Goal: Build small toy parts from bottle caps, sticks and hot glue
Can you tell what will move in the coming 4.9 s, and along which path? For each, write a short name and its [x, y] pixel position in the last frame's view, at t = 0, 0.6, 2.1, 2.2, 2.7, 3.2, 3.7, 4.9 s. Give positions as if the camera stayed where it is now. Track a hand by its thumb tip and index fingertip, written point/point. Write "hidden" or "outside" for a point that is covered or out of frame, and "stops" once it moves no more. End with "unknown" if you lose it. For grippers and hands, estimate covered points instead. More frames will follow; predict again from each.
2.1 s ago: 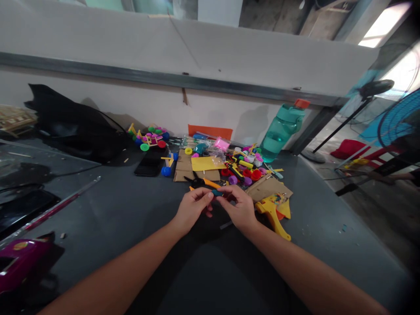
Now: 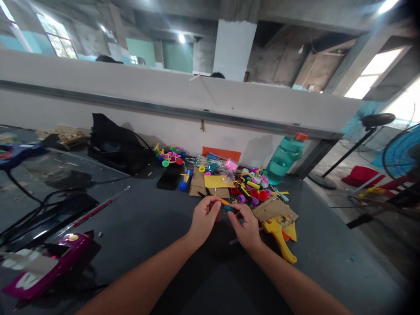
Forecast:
small teal plastic piece: [228, 208] [236, 203] [238, 206] [238, 207] [236, 209] stops
yellow stick frame with blue bottle-cap wheels: [185, 181] [185, 179] [226, 211] stops
left hand: [221, 203]/[222, 202] [187, 186]/[179, 180] [215, 214]/[220, 202] [215, 214]/[220, 202] [214, 215]/[220, 202] [213, 215]/[221, 202] [214, 216]/[221, 202] [232, 241]/[232, 211]
right hand: [231, 213]/[229, 207] [240, 199]/[240, 197] [242, 208]/[239, 203] [242, 210]/[239, 204] [240, 211]/[236, 207] [240, 212]/[235, 207] [239, 212]/[235, 207] [240, 215]/[236, 209]

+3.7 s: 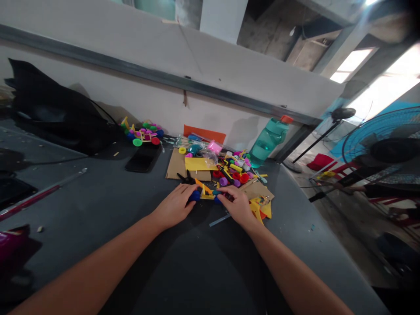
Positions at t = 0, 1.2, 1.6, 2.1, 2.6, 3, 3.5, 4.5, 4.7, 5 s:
left hand: [194, 201]/[202, 185] [211, 224]/[213, 194] [211, 223]/[214, 194] [210, 223]/[213, 194] [210, 223]/[212, 192] [210, 224]/[212, 192] stops

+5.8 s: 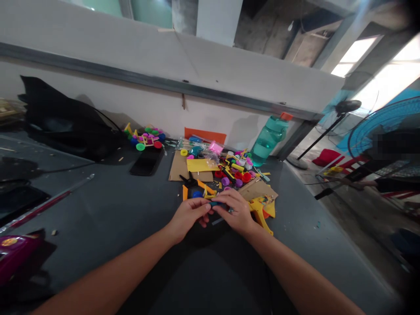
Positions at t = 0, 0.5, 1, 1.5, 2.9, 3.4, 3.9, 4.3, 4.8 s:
small teal plastic piece: [215, 204] [227, 192] [232, 190] [224, 193] [215, 205] [215, 204] [213, 200] stops
yellow stick frame with blue bottle-cap wheels: [206, 194] [211, 198] [163, 165] [161, 170] stops
left hand: [212, 205]/[212, 209] [199, 203]/[200, 191] [158, 173]/[151, 172] [162, 178]/[149, 170] [211, 202]/[209, 210] [211, 203]/[209, 209] [210, 199]/[209, 205] stops
right hand: [216, 206]/[213, 200] [231, 196]/[229, 190] [234, 195]/[232, 190] [229, 196]/[227, 192] [214, 208]/[212, 203] [215, 206]/[211, 201] [216, 204]/[214, 191] [217, 203]/[210, 199] [216, 205]/[208, 195]

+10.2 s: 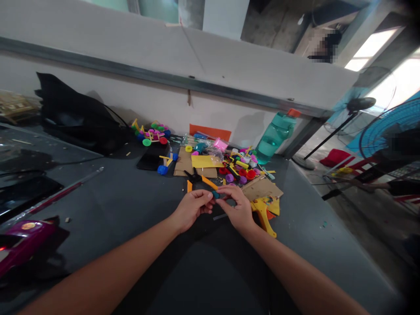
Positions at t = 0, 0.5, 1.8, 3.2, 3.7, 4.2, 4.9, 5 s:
right hand: [220, 199]/[218, 193] [215, 204]/[211, 187] [217, 202]/[215, 192] [217, 202]/[213, 195] [219, 200]/[215, 195] [220, 199]/[216, 193] [220, 198]/[221, 198] [220, 197]/[220, 198]

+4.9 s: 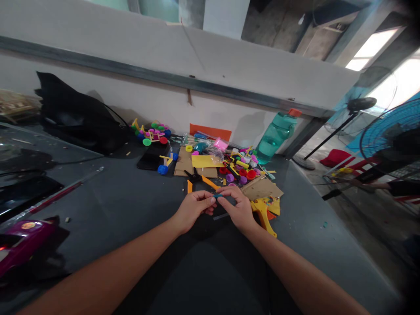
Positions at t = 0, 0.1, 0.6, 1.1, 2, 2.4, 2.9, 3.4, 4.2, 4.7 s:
left hand: [216, 199]/[215, 201] [216, 199]/[215, 201] [214, 196]/[214, 202] [214, 194]/[215, 202] [215, 195]/[214, 202] [215, 194]/[216, 202] [213, 193]/[215, 201] [214, 194]/[214, 202] [212, 190]/[214, 201] [215, 196]/[214, 203]

